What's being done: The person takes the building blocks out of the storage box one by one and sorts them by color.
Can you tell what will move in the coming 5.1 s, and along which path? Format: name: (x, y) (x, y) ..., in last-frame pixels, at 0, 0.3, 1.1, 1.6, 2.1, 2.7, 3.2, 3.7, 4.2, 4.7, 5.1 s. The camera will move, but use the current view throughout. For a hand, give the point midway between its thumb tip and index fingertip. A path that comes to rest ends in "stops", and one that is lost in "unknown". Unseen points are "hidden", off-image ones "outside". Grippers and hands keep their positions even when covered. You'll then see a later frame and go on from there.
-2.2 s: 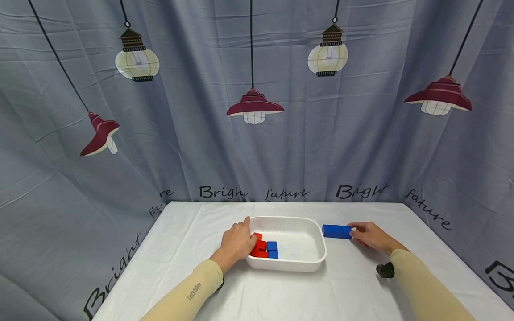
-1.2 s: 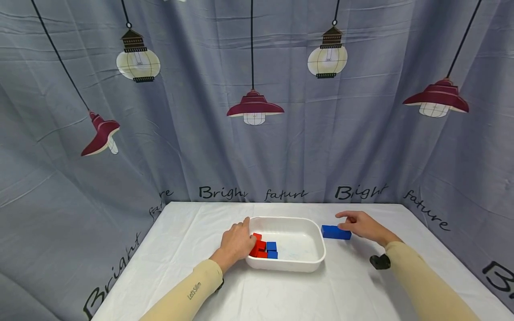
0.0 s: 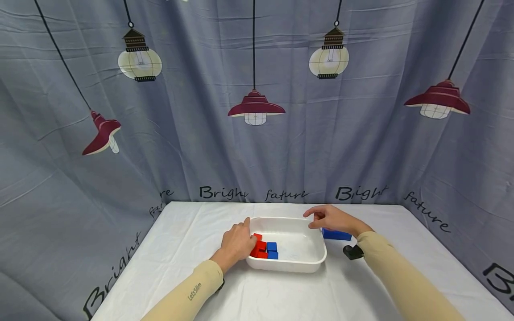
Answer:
blue cube block: (272, 247) (272, 247) (272, 247) (272, 247) (272, 247) (272, 246) (273, 245) (275, 244) (282, 235) (293, 225) (303, 222)
right hand: (312, 222) (304, 225) (287, 233) (282, 238) (281, 244) (281, 248) (282, 246) (284, 242) (290, 233) (300, 224) (311, 219)

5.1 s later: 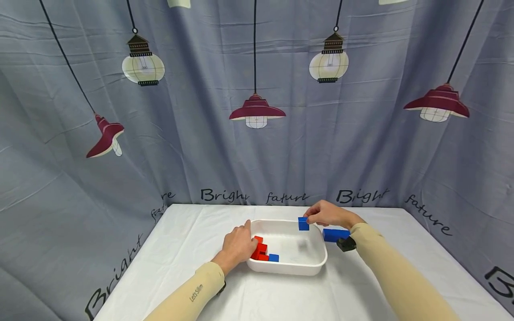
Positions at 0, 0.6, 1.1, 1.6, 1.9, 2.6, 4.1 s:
blue cube block: (304, 224) (322, 221) (341, 224) (353, 226) (359, 229) (360, 238) (357, 237)
right hand: (311, 221) (331, 219) (349, 222) (363, 225) (369, 228) (370, 236) (365, 234)

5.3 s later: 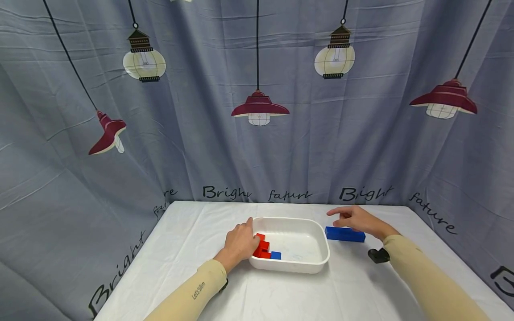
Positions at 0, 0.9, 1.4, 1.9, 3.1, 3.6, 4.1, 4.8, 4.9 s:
right hand: (335, 219) (301, 227) (287, 235) (284, 246) (282, 250) (285, 248) (286, 249) (290, 247) (291, 245)

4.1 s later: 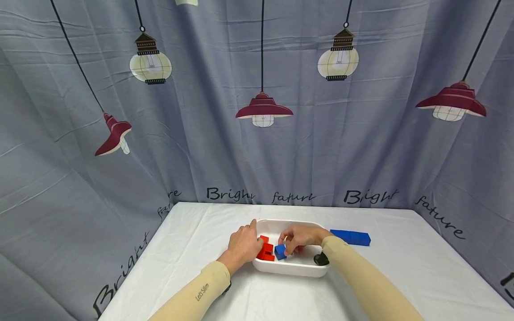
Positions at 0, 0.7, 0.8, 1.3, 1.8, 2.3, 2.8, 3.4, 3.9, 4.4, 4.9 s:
blue cube block: (280, 252) (285, 251) (285, 250) (292, 239) (303, 231) (317, 225) (333, 223) (350, 224) (362, 225) (371, 229) (375, 232)
right hand: (289, 251) (293, 250) (294, 248) (299, 238) (311, 230) (325, 224) (340, 221) (358, 222) (371, 224) (381, 228) (386, 232)

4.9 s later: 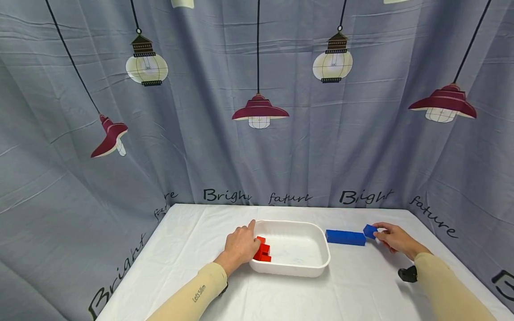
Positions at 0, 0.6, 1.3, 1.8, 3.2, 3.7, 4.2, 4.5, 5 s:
right hand: (381, 232) (378, 237) (377, 239) (375, 235) (322, 223) (303, 225) (287, 232) (280, 236) (276, 239)

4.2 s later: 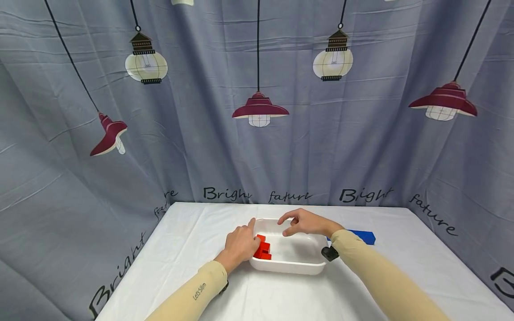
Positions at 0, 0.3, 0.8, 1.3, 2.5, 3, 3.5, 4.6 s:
red cube block: (266, 248) (266, 248) (266, 248) (266, 248) (266, 247) (267, 247) (270, 247) (291, 233)
right hand: (287, 230) (280, 234) (276, 237) (273, 243) (274, 245) (275, 248) (279, 246) (300, 232)

